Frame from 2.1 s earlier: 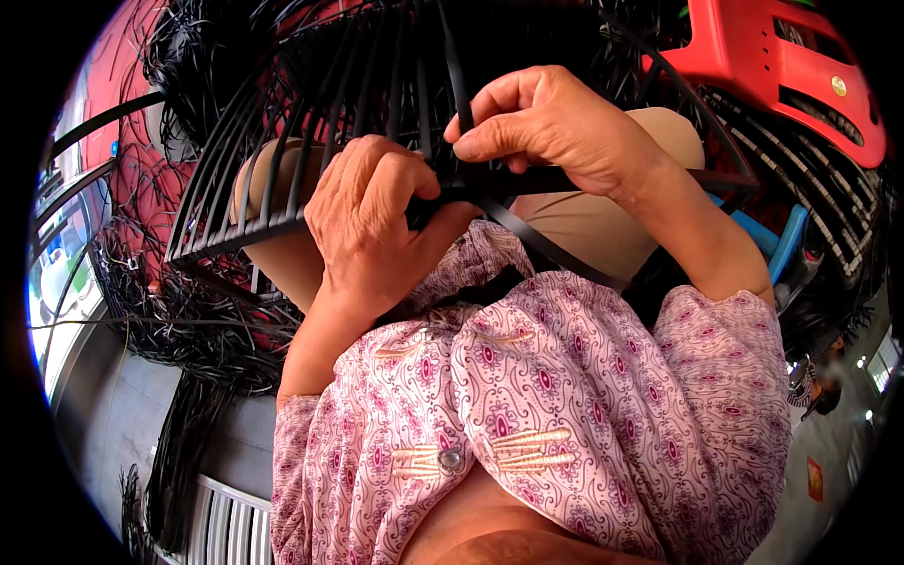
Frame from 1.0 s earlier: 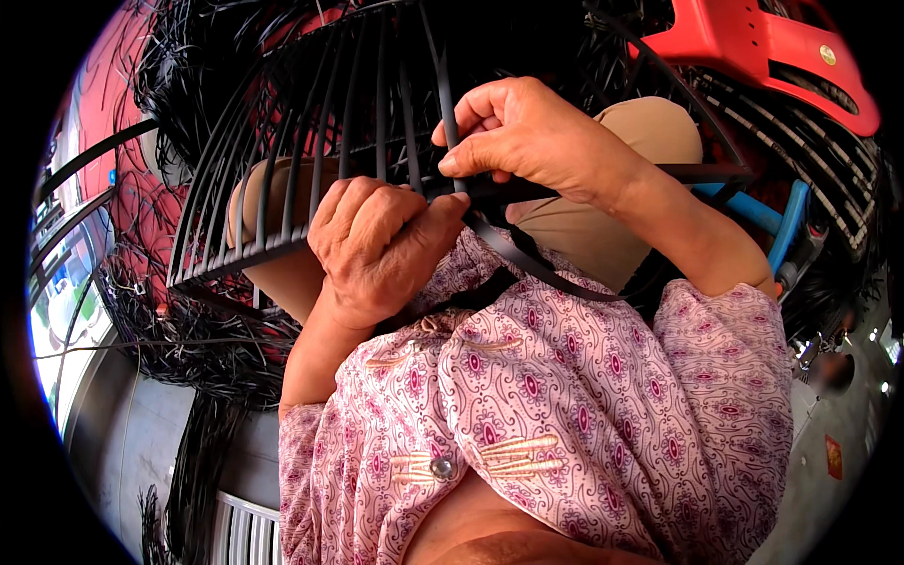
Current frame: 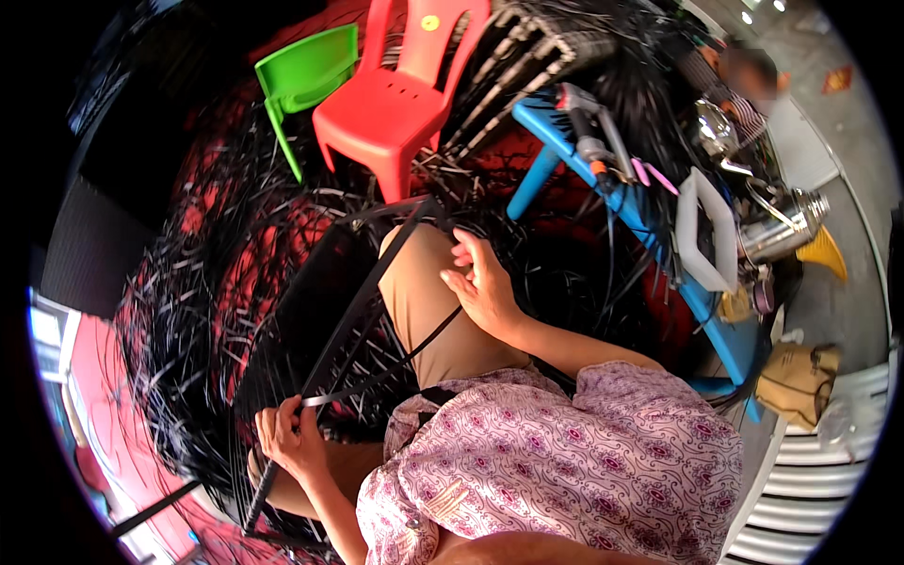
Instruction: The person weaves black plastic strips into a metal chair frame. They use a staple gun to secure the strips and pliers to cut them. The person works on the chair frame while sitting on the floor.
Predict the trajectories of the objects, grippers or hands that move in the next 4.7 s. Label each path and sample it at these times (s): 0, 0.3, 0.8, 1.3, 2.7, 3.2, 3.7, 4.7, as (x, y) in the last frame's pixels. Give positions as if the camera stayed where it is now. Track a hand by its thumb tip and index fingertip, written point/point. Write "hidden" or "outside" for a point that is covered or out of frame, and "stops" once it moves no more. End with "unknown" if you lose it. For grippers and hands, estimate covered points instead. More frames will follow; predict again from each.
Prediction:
black metal chair frame: (314, 353) (328, 334) stops
black plastic strip: (374, 379) (380, 368) (377, 367) stops
right hand: (441, 278)/(454, 234) (453, 306)/(470, 272) (443, 298)/(458, 267) stops

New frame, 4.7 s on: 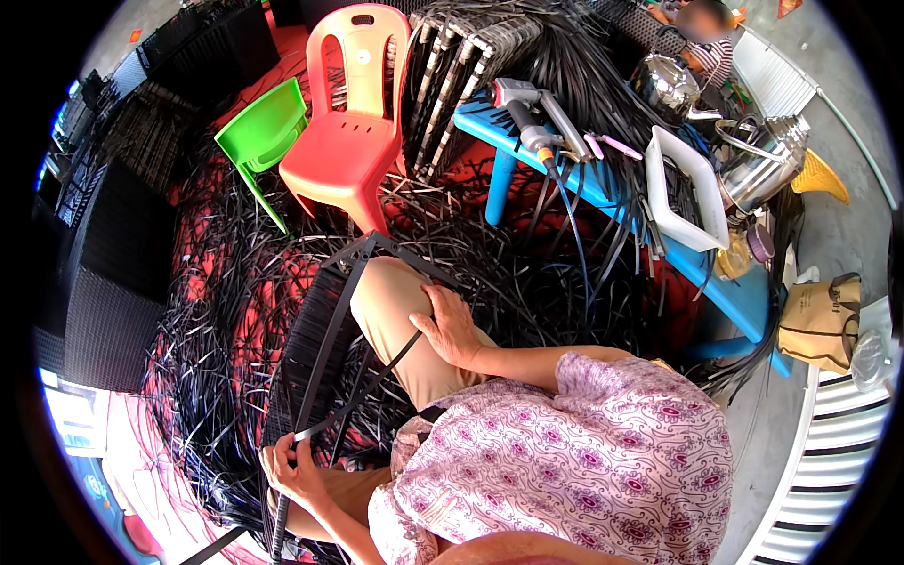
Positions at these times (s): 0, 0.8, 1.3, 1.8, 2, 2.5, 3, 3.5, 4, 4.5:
black metal chair frame: (316, 371) (317, 370) (317, 371) (315, 364) (312, 366) (287, 406) (283, 439) (293, 437) stops
grey and red staple gun: (531, 113) (531, 113) (531, 113) (532, 107) (532, 107) (526, 100) (275, 335) (283, 361) (291, 366) (300, 368)
black plastic strip: (367, 390) (367, 385) (370, 383) (377, 383) (377, 384) (368, 403) (354, 423) (356, 448) (350, 450) (347, 447)
left hand: (302, 440)/(292, 442) (301, 440)/(292, 442) (299, 443)/(290, 443) (298, 447)/(290, 444) (298, 448)/(291, 443) (315, 440)/(302, 438) (324, 442)/(310, 438) (340, 456)/(320, 441) stops
right hand: (414, 316)/(428, 285) (414, 316)/(429, 284) (435, 261)/(450, 274) (505, 129)/(527, 107) (512, 129)/(530, 106) (535, 108)/(532, 71) (304, 331)/(303, 312) (291, 365)/(300, 340) (294, 365)/(294, 336) (303, 359)/(294, 327)

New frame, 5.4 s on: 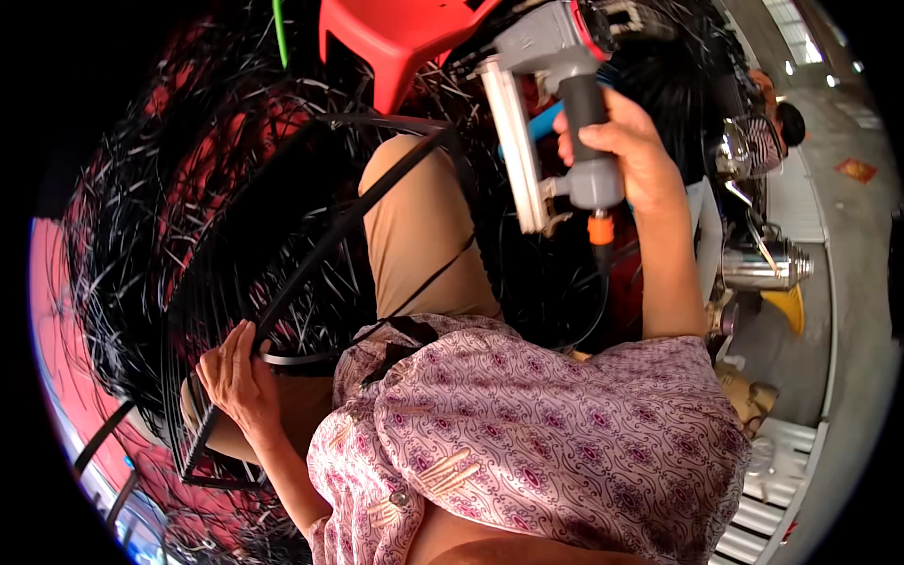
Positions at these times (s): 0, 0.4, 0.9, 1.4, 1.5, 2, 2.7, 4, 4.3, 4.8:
black metal chair frame: (282, 261) (259, 285) (255, 297) (250, 274) (252, 266) (231, 252) (236, 230) (225, 268) (226, 251) (236, 247)
grey and red staple gun: (558, 99) (629, 115) (618, 154) stops
black plastic strip: (360, 336) (338, 307) (310, 263) (244, 255) (230, 257) (262, 227) (536, 186) (152, 173) (180, 194) (242, 137)
left hand: (258, 345)/(252, 321) (251, 337)/(246, 324) (243, 317)/(238, 318) (213, 284)/(208, 288) (201, 271)/(200, 279) (160, 197)/(161, 202) (167, 177)/(165, 173) (195, 207)/(185, 201) (185, 192)/(177, 192) (181, 200)/(176, 195)
right hand: (585, 132)/(564, 102) (612, 93)/(622, 89) (363, 366)/(329, 337) (224, 314)/(218, 253) (220, 303)/(222, 253) (301, 251)/(306, 245) (578, 187)/(573, 130) unknown

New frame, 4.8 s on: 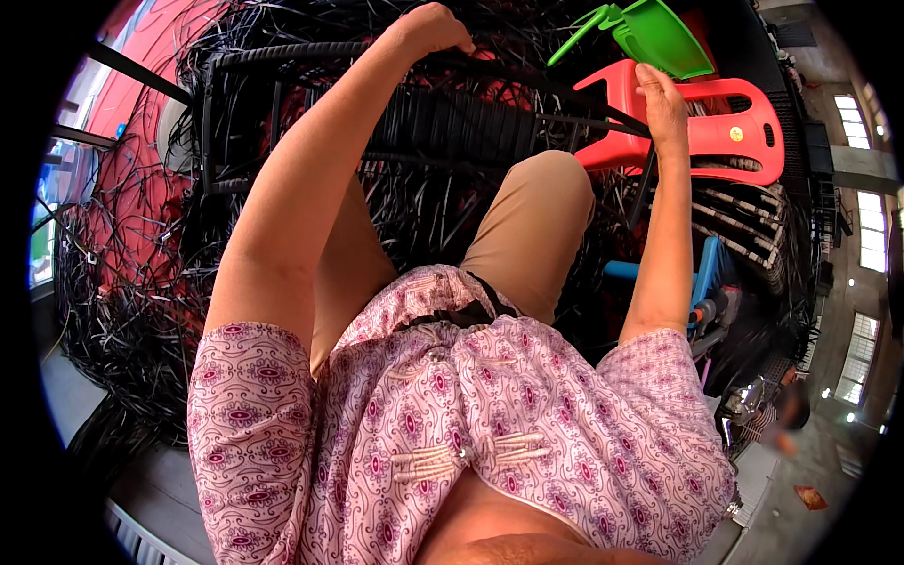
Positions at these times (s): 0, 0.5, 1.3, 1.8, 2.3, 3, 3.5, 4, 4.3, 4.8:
black metal chair frame: (445, 120) (434, 116) (436, 128) (431, 113) (413, 88) (420, 56) (422, 53) (411, 51) (419, 53) (500, 93)
black plastic strip: (551, 78) (466, 53) hidden hidden hidden (451, 76) (450, 82) (452, 83) (421, 73) (444, 52)
left hand: (461, 49)/(455, 41) (457, 46)/(446, 49) (458, 5)/(430, 7) outside (387, 104)/(393, 99) (418, 110)/(428, 81) (418, 105)/(420, 98) (420, 118)/(422, 114) (392, 65)/(397, 68) (414, 70)/(409, 74)
right hand: (640, 64)/(642, 68) (458, 67)/(473, 46) (449, 51)/(457, 31) (450, 26)/(468, 16) (451, 15)/(469, 6) (452, 13)/(466, 2) (452, 9)/outside (441, 12)/outside (447, 24)/(462, 14) (451, 64)/(455, 71)

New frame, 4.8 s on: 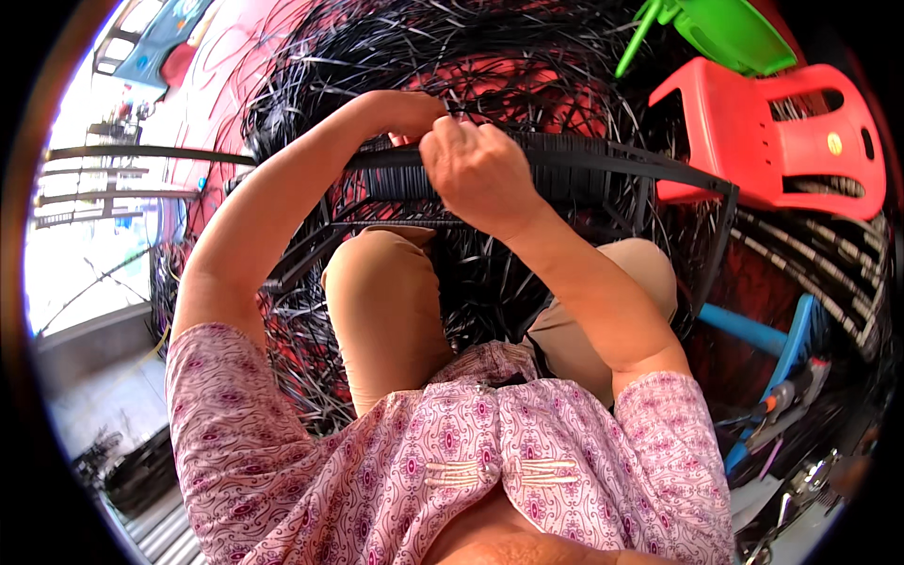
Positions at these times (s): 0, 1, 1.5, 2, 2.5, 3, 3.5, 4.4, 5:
black metal chair frame: (508, 169) (535, 168) (538, 168) (509, 155) (418, 145) (459, 92) (489, 73) (467, 83) (413, 97)
black plastic strip: (452, 116) (441, 76) (400, 59) hidden hidden hidden (586, 87) (621, 76) (548, 51)
left hand: (435, 134)/(436, 135) outside unknown
right hand: (440, 148)/(447, 155) (418, 178)/(433, 179) (417, 176)/(430, 176) (435, 104)/(441, 110) (473, 63)/(483, 45) (604, 34)/(615, 16) (640, 23)/(653, 1) (662, 19)/(672, 4) outside

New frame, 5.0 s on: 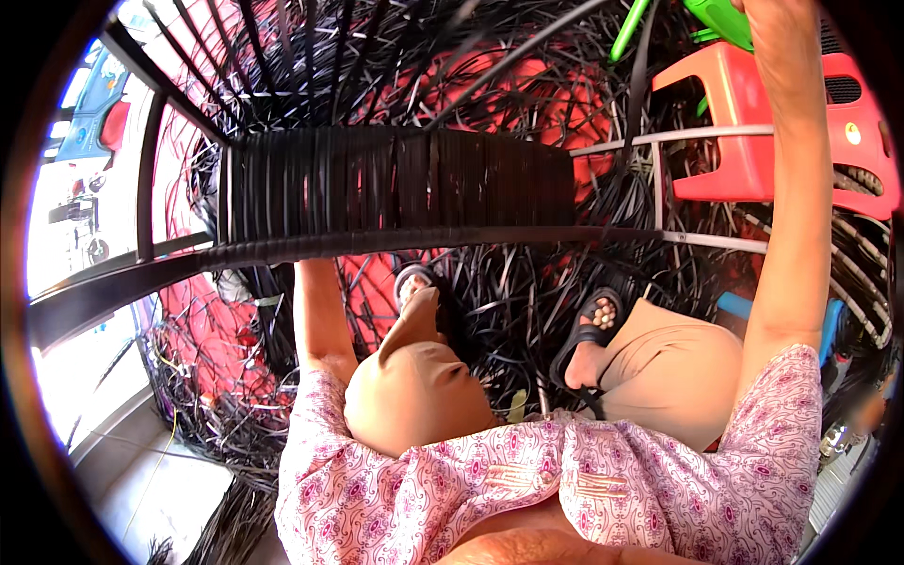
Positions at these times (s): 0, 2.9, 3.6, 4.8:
black metal chair frame: (410, 184) (363, 229) (381, 233) (412, 208)
black plastic strip: (636, 92) hidden hidden (440, 274)
left hand: (343, 169)/(346, 165) (337, 221)/(349, 233) (355, 230)/(346, 209) (356, 162)/(341, 158)
right hand: outside (289, 157)/(281, 123) (352, 206)/(365, 213) (445, 298)/(446, 304)

